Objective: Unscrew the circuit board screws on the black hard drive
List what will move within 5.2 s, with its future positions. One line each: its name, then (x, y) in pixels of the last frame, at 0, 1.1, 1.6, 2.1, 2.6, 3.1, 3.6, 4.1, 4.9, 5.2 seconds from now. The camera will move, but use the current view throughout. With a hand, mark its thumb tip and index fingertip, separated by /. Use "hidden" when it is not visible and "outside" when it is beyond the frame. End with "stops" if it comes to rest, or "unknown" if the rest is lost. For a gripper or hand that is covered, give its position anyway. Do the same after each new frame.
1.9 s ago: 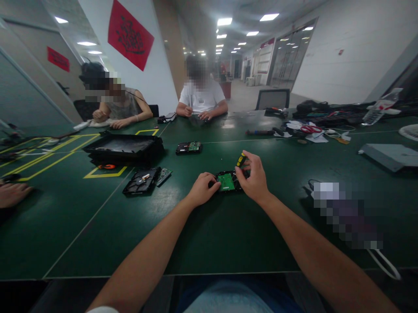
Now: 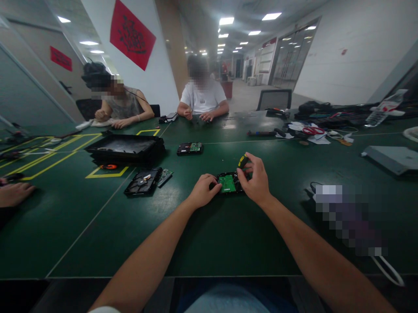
left hand: (220, 185)/(218, 187) (220, 185)/(218, 187) (220, 185)/(218, 187) (220, 185)/(217, 187) (220, 186)/(217, 187) (220, 185)/(218, 186) (222, 186)/(220, 177) stops

